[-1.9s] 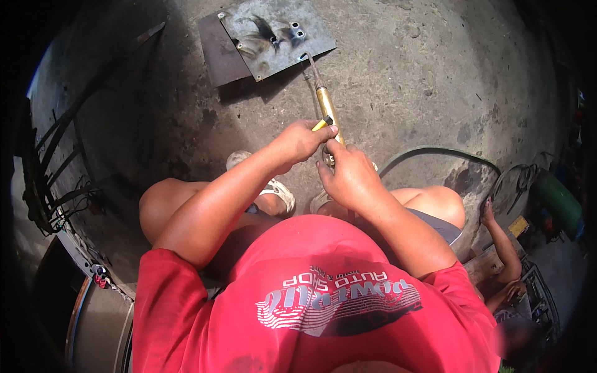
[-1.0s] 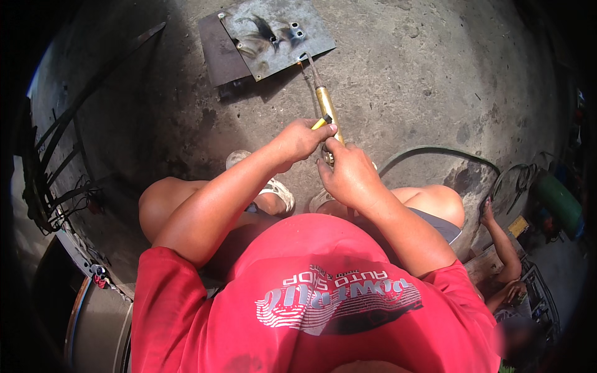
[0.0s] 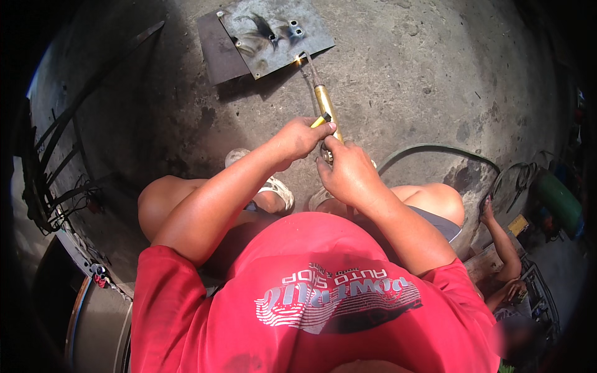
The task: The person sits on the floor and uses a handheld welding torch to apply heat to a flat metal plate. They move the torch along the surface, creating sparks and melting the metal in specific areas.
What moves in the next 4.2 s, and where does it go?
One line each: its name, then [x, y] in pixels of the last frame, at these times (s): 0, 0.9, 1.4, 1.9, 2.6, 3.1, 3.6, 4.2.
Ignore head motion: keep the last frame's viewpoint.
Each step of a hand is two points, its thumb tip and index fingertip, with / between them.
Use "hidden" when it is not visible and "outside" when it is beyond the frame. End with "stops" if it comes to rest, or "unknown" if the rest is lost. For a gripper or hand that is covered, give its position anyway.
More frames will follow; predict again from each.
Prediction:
brass welding torch: [326, 104] [325, 104] [325, 103] [325, 104] [330, 84] [308, 23] [286, 28] [285, 29]
yellow lighter: [321, 120] [320, 121] [320, 120] [320, 120] [302, 87] [284, 60] [266, 63] [270, 62]
left hand: [337, 126]/[330, 137] [337, 126]/[329, 137] [335, 125]/[329, 139] [334, 126]/[328, 140] [322, 84]/[312, 101] [300, 55]/[299, 69] [280, 55]/[281, 74] [281, 55]/[280, 74]
right hand: [323, 161]/[328, 147] [325, 164]/[329, 146] [325, 164]/[329, 146] [324, 165]/[329, 148] [329, 132]/[337, 118] [304, 72]/[313, 54] [285, 71]/[289, 56] [284, 73]/[287, 59]

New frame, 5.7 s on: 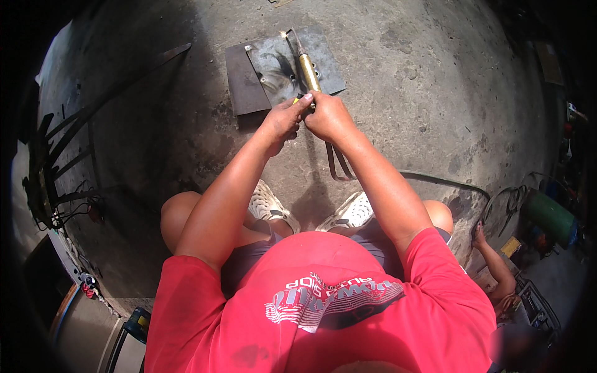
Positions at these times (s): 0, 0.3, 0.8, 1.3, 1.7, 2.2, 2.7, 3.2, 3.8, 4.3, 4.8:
brass welding torch: [310, 73] [309, 72] [309, 73] [309, 73] [309, 73] [308, 73] [308, 73] [310, 74] [324, 64] [337, 61] [335, 63]
yellow lighter: [297, 100] [297, 99] [297, 100] [297, 100] [296, 99] [296, 99] [297, 99] [298, 100] [295, 97] [308, 107] [314, 114]
left hand: [310, 96]/[307, 111] [310, 96]/[308, 111] [310, 95]/[308, 111] [310, 96]/[309, 110] [310, 95]/[310, 109] [310, 95]/[310, 109] [310, 96]/[310, 110] [310, 96]/[309, 111] [309, 92]/[306, 107] [321, 104]/[316, 116] [329, 112]/[320, 125]
right hand: [301, 112]/[309, 101] [302, 112]/[309, 101] [302, 112]/[309, 101] [304, 111]/[309, 102] [305, 111]/[309, 100] [305, 111]/[308, 101] [306, 112]/[308, 101] [305, 112]/[309, 102] [316, 100]/[322, 87] [324, 92]/[332, 82] [321, 96]/[331, 82]

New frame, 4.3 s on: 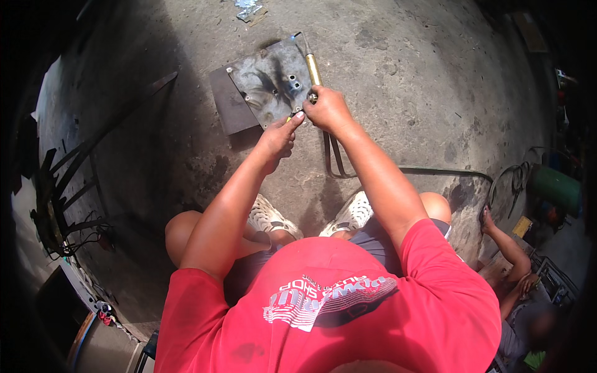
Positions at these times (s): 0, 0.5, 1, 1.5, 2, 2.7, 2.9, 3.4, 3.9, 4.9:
left hand: [302, 114]/[300, 126] [310, 121]/[304, 134] stops

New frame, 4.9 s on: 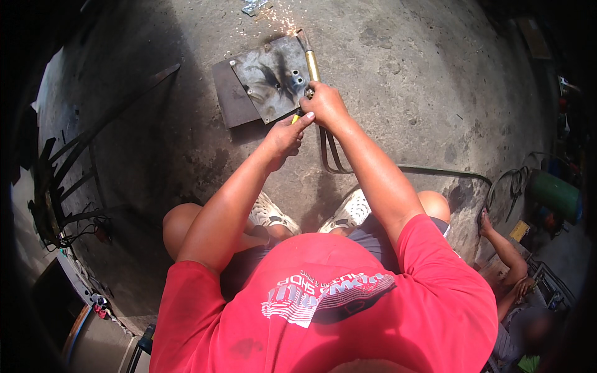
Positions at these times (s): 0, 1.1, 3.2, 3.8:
brass welding torch: [312, 66] [312, 67] [329, 101] [330, 102]
yellow lighter: [296, 117] [296, 117] [313, 152] [312, 152]
left hand: [312, 114]/[302, 128] [313, 116]/[304, 127] [328, 149]/[315, 165] [328, 149]/[315, 166]
right hand: [303, 99]/[310, 85] [302, 99]/[310, 86] [318, 136]/[327, 122] [318, 137]/[327, 122]

